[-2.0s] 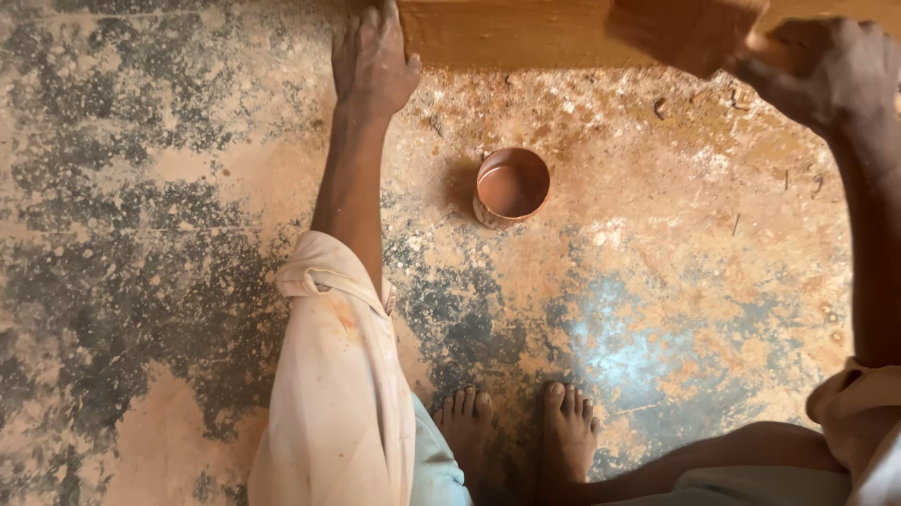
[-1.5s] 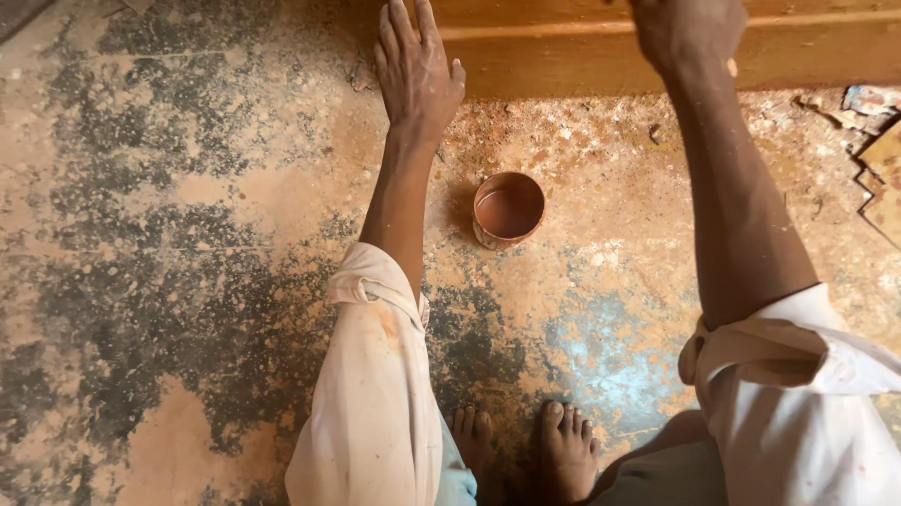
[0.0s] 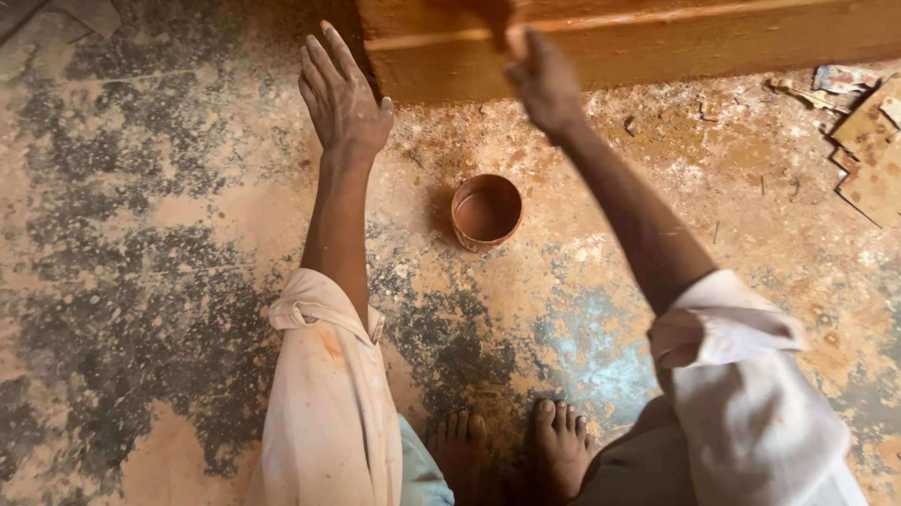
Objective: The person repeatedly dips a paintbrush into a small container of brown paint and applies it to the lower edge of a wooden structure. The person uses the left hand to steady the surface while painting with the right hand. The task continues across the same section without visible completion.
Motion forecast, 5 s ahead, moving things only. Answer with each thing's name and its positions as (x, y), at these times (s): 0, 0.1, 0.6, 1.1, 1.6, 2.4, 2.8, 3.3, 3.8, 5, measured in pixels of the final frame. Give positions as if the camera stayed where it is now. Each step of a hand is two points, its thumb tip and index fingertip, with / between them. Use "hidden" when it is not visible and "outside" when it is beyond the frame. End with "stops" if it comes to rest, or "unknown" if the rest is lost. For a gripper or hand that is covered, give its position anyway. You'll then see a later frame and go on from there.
wide paintbrush with wooden handle: (504, 17) (587, 16) (771, 20) (449, 54) (688, 28) (487, 70) (506, 8) (488, 38) (473, 15) (638, 45)
left hand: (385, 101)/(321, 26) (387, 100)/(326, 26) (415, 100)/(361, 22) (393, 103)/(331, 26) (396, 103)/(336, 26) (392, 108)/(334, 26) (405, 89)/(352, 12) (403, 100)/(348, 20) (406, 95)/(347, 18) (388, 122)/(334, 38)
right hand: (510, 69)/(520, 34) (580, 60)/(590, 32) (731, 93)/(752, 66) (462, 112)/(468, 73) (674, 80)/(682, 70) (515, 132)/(508, 82) (520, 62)/outside (489, 95)/(497, 56) (466, 33)/outside (633, 94)/(632, 77)

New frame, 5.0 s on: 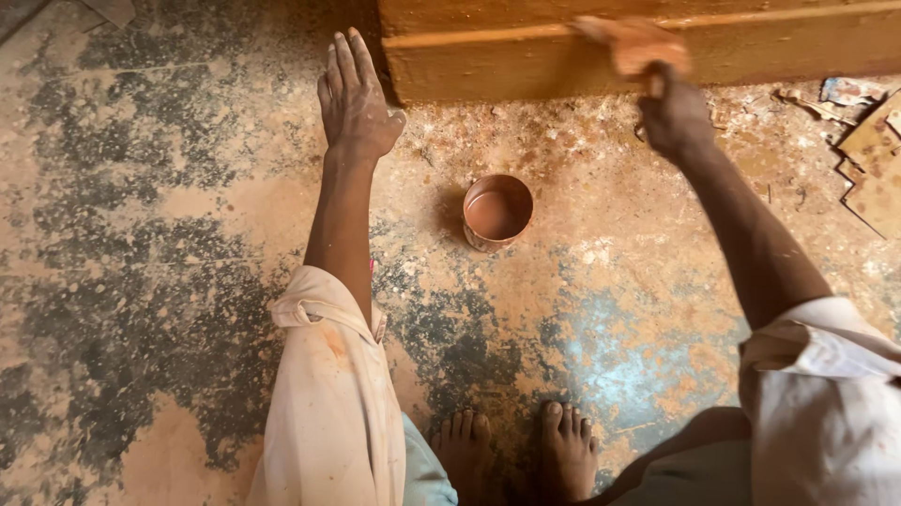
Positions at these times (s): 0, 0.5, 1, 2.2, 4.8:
wide paintbrush with wooden handle: (648, 49) (607, 112) hidden hidden hidden
left hand: (399, 116)/(350, 31) (419, 112)/(373, 20) (414, 111)/(368, 22) (423, 117)/(380, 25) (483, 70)/outside
right hand: (641, 96)/(640, 81) (611, 123)/(623, 136) outside outside unknown

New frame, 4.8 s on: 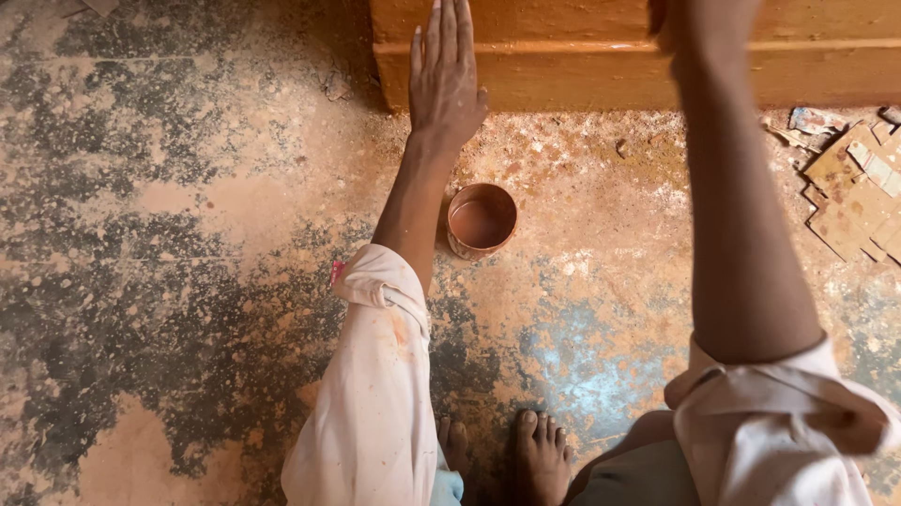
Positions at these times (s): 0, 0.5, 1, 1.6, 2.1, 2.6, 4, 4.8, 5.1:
wide paintbrush with wooden handle: hidden (599, 80) (805, 11) (670, 56) outside outside (513, 52) (789, 88) (788, 71)
left hand: (472, 82)/outside (462, 80)/outside (588, 38)/outside (562, 56)/outside (546, 54)/outside (539, 53)/outside (356, 123)/(302, 33) (405, 117)/(362, 26) (410, 110)/(371, 19)

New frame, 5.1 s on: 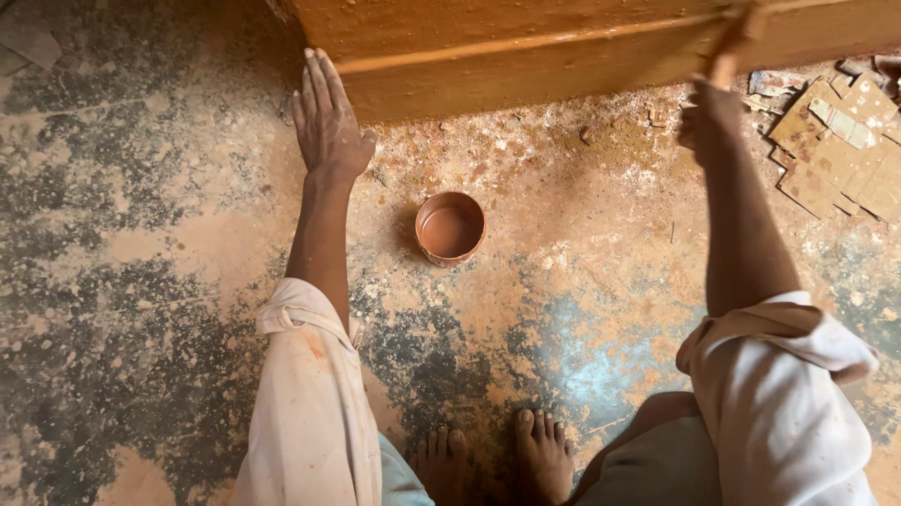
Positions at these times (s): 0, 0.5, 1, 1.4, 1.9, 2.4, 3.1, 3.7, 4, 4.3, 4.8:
wide paintbrush with wooden handle: (732, 42) (381, 89) (665, 14) (643, 12) (300, 80) (738, 21) (360, 68) (690, 9) (649, 7) (355, 32) (600, 5)
left hand: (370, 132)/(315, 53) (349, 121)/(285, 49) (377, 78)/(308, 14) (378, 88)/(310, 17) (314, 114)/(235, 46) (368, 94)/(306, 19) (338, 98)/(249, 35) (370, 89)/(313, 10) (371, 67)/outside (333, 78)/(238, 9) (319, 95)/(245, 17)
right hand: (689, 89)/(691, 100) (412, 138)/(425, 135) (629, 72)/(633, 85) (608, 51)/(617, 64) (329, 133)/(354, 136) (695, 67)/(698, 80) (382, 125)/(399, 117) (651, 51)/(650, 66) (619, 29)/(625, 42) (372, 96)/(397, 77) (568, 13)/(564, 36)

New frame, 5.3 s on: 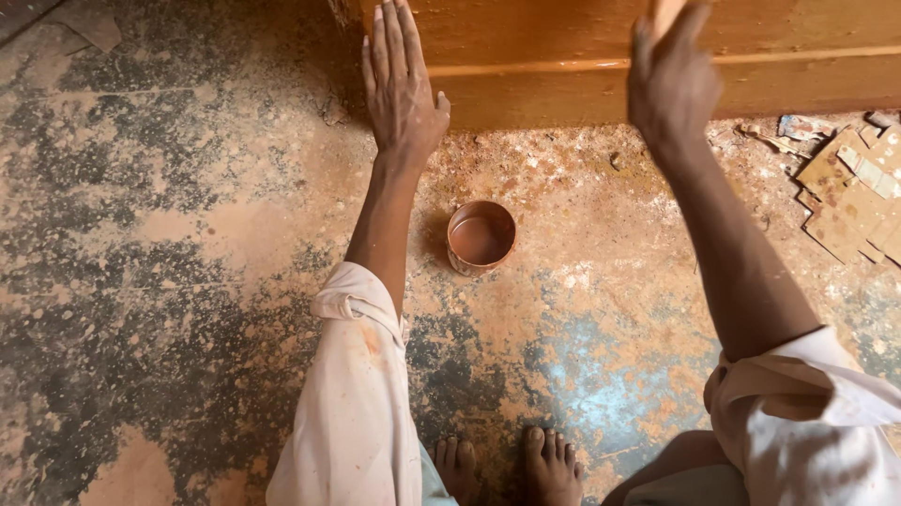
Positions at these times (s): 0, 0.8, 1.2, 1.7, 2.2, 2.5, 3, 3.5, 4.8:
wide paintbrush with wooden handle: (666, 14) (573, 55) (528, 75) (509, 0) outside (441, 1) (489, 88) (806, 101) (617, 106)
left hand: (433, 87)/(395, 4) (441, 86)/(409, 2) (456, 86)/outside (425, 93)/outside (375, 97)/(364, 6) (371, 103)/(336, 16) (381, 129)/(354, 31) (411, 134)/(391, 42) (434, 188)/(425, 105)
right hand: (647, 34)/(687, 15) outside (526, 118)/(544, 127) (490, 66)/(527, 52) (459, 9)/(494, 7) (428, 59)/(455, 61) (510, 120)/(504, 141) (760, 119)/(757, 126) (595, 145)/(595, 154)

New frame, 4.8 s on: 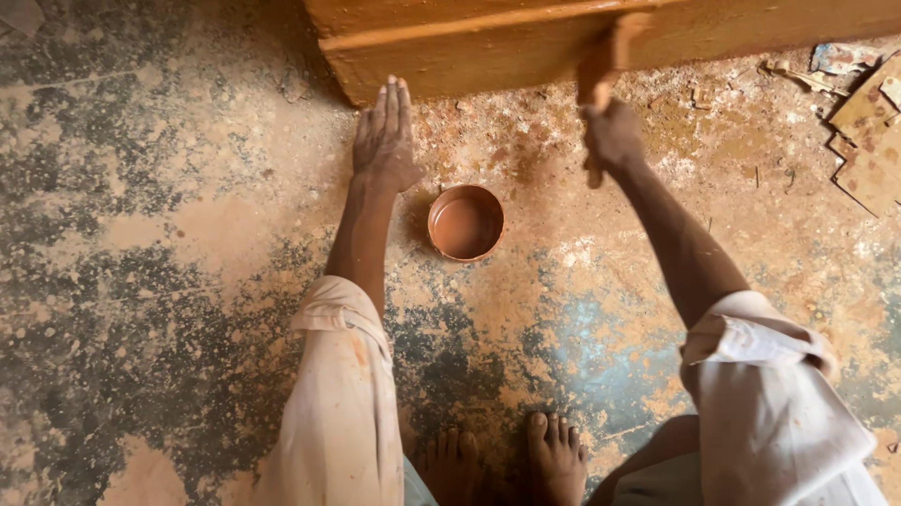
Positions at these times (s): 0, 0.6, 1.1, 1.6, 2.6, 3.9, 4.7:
wide paintbrush with wooden handle: (608, 59) (513, 63) (650, 47) (468, 87) (446, 70) (788, 2) (491, 40)
left hand: (418, 169)/(397, 81) (400, 160)/(372, 71) (406, 160)/(374, 69) (400, 156)/(355, 65) (390, 149)/(328, 58) (397, 152)/(343, 60) (368, 144)/(307, 48)
right hand: (586, 107)/(587, 116) (545, 109)/(552, 131) (615, 120)/(636, 117) (507, 117)/(518, 143) (496, 105)/(509, 96) (785, 38)/outside (519, 95)/(492, 52)

